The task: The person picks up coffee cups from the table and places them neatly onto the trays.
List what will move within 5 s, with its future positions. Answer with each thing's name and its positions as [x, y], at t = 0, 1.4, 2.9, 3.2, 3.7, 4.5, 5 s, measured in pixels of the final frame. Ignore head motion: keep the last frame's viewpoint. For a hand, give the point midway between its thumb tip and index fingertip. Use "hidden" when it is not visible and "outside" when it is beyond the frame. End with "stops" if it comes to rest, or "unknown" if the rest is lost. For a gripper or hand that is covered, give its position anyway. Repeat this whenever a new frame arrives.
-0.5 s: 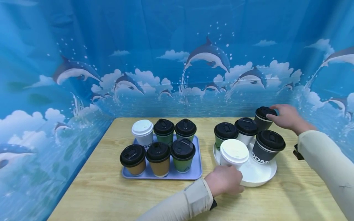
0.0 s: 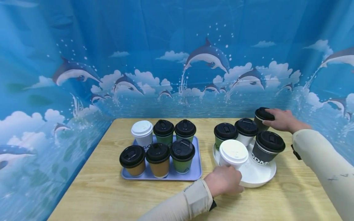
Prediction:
black coffee cup with black lid: [263, 120] [266, 123] [272, 120] [273, 119] [273, 113] [277, 108] [274, 119]
right hand: [265, 115] [268, 119] [274, 113] [275, 111] [276, 103] [282, 99] [278, 111]

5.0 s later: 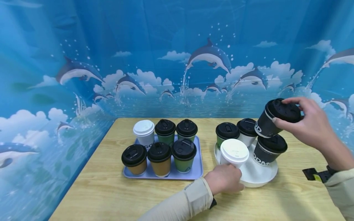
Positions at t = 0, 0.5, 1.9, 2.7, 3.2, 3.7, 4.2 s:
black coffee cup with black lid: [275, 118] [276, 131] [259, 161] [262, 165] [261, 165] [262, 165] hidden
right hand: [280, 111] [281, 123] [259, 158] [261, 161] stops

